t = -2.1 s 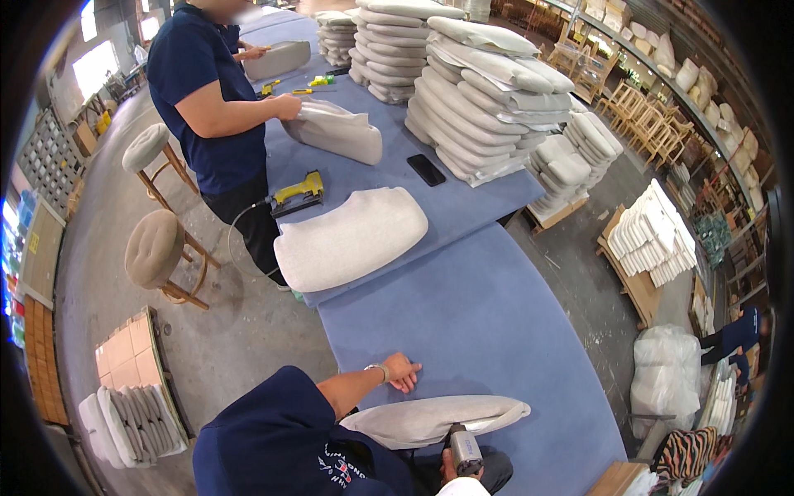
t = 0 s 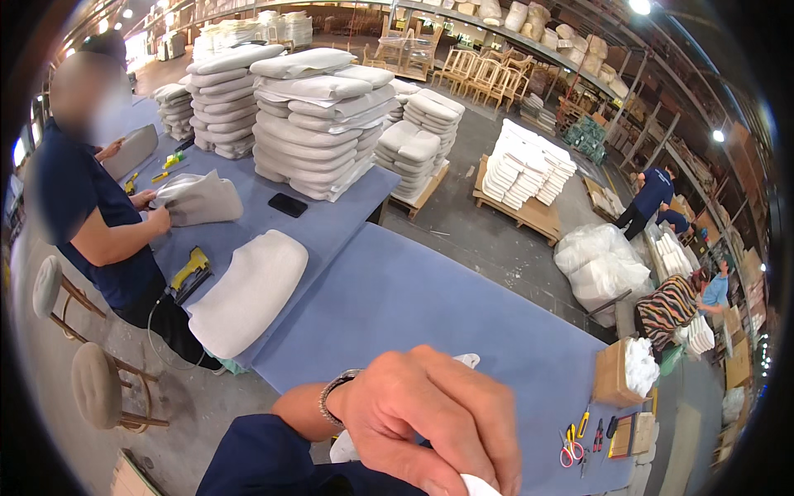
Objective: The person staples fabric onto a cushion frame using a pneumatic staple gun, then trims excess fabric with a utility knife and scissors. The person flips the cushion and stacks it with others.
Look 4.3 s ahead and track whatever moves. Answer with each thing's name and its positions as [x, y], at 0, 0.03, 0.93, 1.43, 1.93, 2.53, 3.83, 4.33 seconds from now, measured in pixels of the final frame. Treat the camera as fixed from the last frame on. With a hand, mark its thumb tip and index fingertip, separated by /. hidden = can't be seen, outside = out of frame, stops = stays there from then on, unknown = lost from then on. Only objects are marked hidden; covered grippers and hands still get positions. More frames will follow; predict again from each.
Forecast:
grey upholstered cushion panel: [409, 404] [409, 404] [413, 399] [420, 385] [425, 378] [419, 382] stops
silver pneumatic staple gun: hidden hidden [442, 412] [442, 416] [437, 427] [435, 432] [433, 439] [431, 442]
left hand: outside/[481, 489] outside/[480, 487] [391, 389]/[399, 388] [408, 416]/[397, 385] [402, 422]/[393, 386] [401, 427]/[394, 391] [397, 430]/[396, 391] [391, 434]/[397, 393]
right hand: [423, 434]/[434, 419] [424, 434]/[434, 419] [426, 420]/[433, 413] [427, 424]/[432, 413] [425, 432]/[430, 421] [425, 441]/[429, 427] [424, 447]/[428, 434] [424, 451]/[426, 436]

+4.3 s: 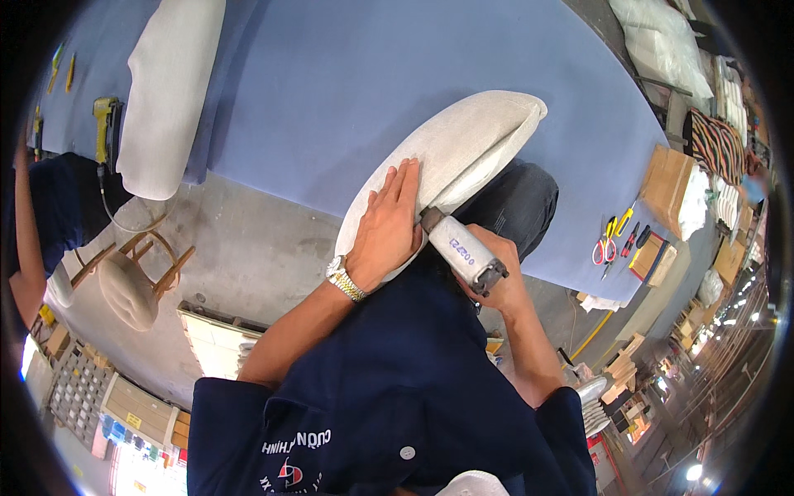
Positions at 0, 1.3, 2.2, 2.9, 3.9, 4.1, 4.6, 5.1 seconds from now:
silver pneumatic staple gun: [464, 250] [460, 251] [452, 267] [445, 256] [434, 269] [433, 275] [433, 279] [421, 278]
left hand: [406, 224]/[412, 160] [408, 230]/[397, 171] [397, 234]/[397, 174] [395, 249]/[385, 179] [387, 248]/[374, 192] [386, 248]/[374, 191] stops
right hand: [454, 265]/[456, 240] [446, 265]/[453, 246] [441, 282]/[444, 257] [432, 267]/[436, 245] [427, 287]/[428, 254] [428, 292]/[427, 256] [426, 296]/[425, 264] [417, 294]/[416, 262]

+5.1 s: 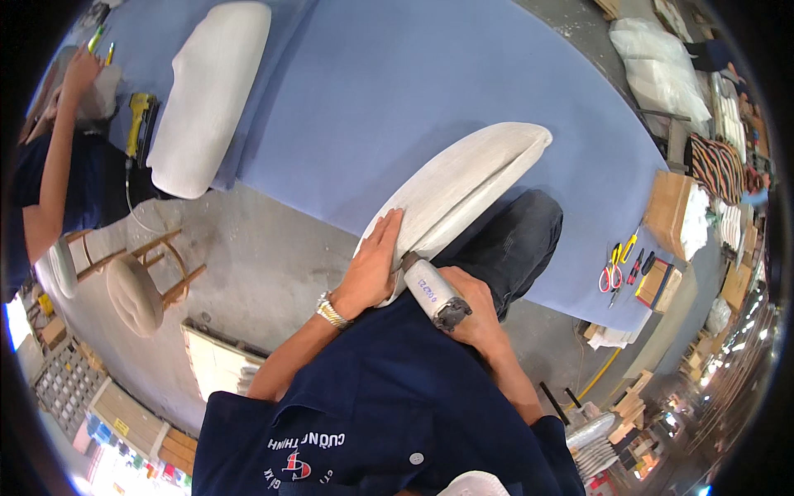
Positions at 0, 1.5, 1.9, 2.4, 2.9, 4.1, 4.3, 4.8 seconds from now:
grey upholstered cushion panel: [452, 196] [490, 160] [493, 159] [492, 158] [492, 160] stops
silver pneumatic staple gun: [434, 291] [501, 227] [496, 238] [492, 242] [486, 247] [484, 234] [482, 234] [477, 248]
left hand: [396, 269]/[397, 210] [457, 220]/[439, 165] [448, 222]/[433, 169] [443, 224]/[433, 168] [435, 227]/[434, 168] [435, 246]/[414, 181] [444, 232]/[423, 174] [435, 231]/[422, 178]
right hand: [429, 307]/[429, 276] [481, 240]/[485, 228] [477, 254]/[483, 236] [477, 260]/[482, 240] [472, 259]/[478, 246] [468, 251]/[472, 234] [466, 252]/[472, 235] [464, 264]/[471, 243]

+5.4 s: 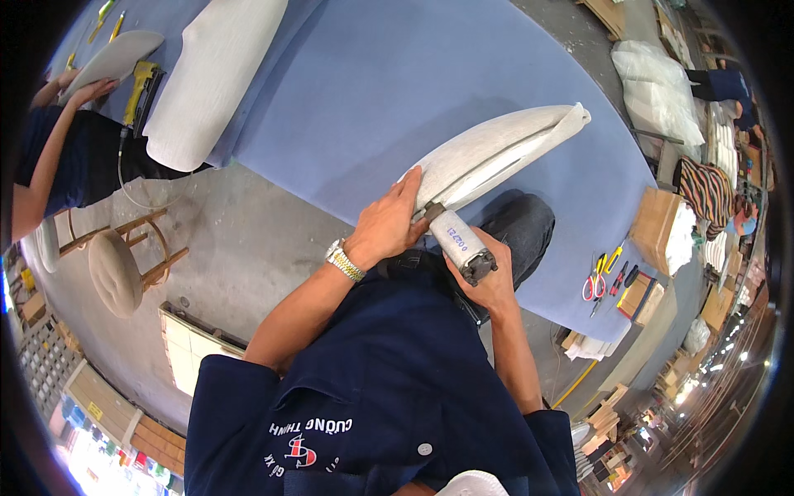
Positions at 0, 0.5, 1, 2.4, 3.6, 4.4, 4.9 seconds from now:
grey upholstered cushion panel: [484, 159] [484, 164] [483, 164] [478, 175] [442, 138] [422, 147] [422, 147]
silver pneumatic staple gun: [460, 243] [454, 240] [452, 252] [564, 230] stops
left hand: [415, 222]/[415, 166] [408, 230]/[413, 169] [405, 233]/[415, 172] [434, 261]/[430, 206] [373, 201]/[352, 163] [314, 183]/[300, 181] [263, 142]/[238, 154]
right hand: [445, 254]/[454, 236] [441, 252]/[449, 232] [441, 265]/[447, 243] [533, 155]/[541, 155] [489, 155]/[492, 140] [510, 212]/[521, 202] [516, 212]/[520, 204]

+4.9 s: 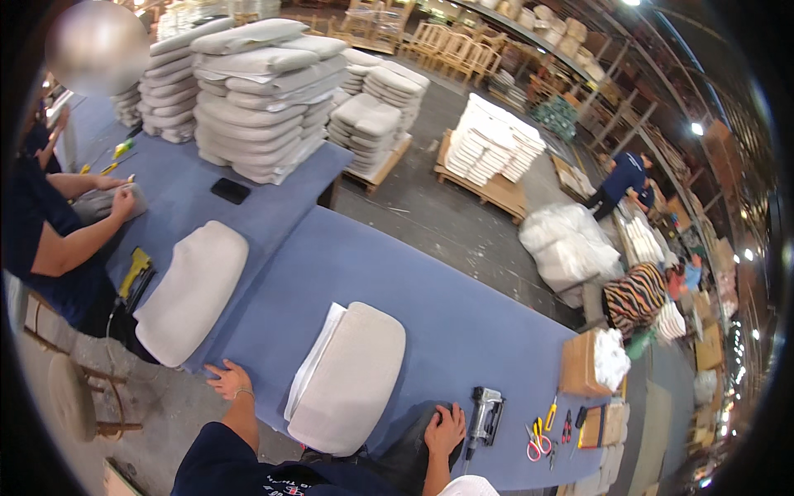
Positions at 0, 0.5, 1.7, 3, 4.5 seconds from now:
grey upholstered cushion panel: [347, 378] [347, 378] [347, 378] [347, 378] [432, 348]
left hand: [224, 361]/[203, 365] [231, 368]/[208, 371] [245, 364]/[220, 356] [324, 481]/[326, 480] [383, 418]/[378, 401]
right hand: [436, 417]/[439, 409] [443, 413]/[445, 409] [450, 492]/[455, 489] outside [478, 352]/[463, 348]

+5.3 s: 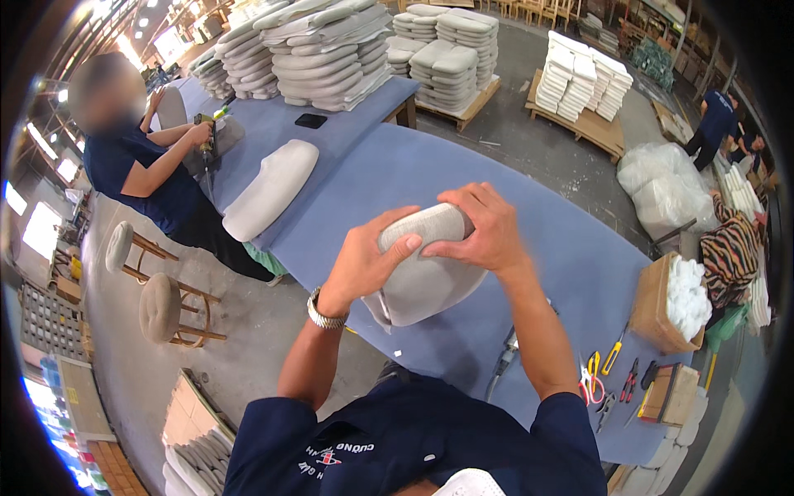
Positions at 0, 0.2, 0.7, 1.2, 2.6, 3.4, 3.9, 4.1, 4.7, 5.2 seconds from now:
grey upholstered cushion panel: [424, 264] [443, 265] [482, 262] [480, 270] [383, 318] [420, 294] [456, 279] [441, 291] [444, 289] [448, 289]
yellow and black utility knife: [594, 365] [594, 365] [594, 365] [594, 365] [594, 365] [594, 365] [594, 365] [592, 362] [595, 242] [499, 217]
left hand: [423, 240]/[417, 211] [440, 242]/[432, 214] [489, 261]/[476, 212] [489, 319]/[488, 248] [282, 268]/[303, 254] [401, 322]/[409, 319] [473, 248]/[482, 235] [430, 221]/[428, 212] [447, 221]/[438, 212] [449, 216]/[443, 220]
right hand: [424, 246]/[445, 200] [434, 231]/[464, 210] [509, 158]/[489, 185] [509, 207]/[480, 222] [456, 359]/[462, 343] [540, 337]/[549, 334] [591, 388]/[596, 385] [584, 385]/[593, 384] [582, 251]/[585, 245] [480, 219]/[481, 211]

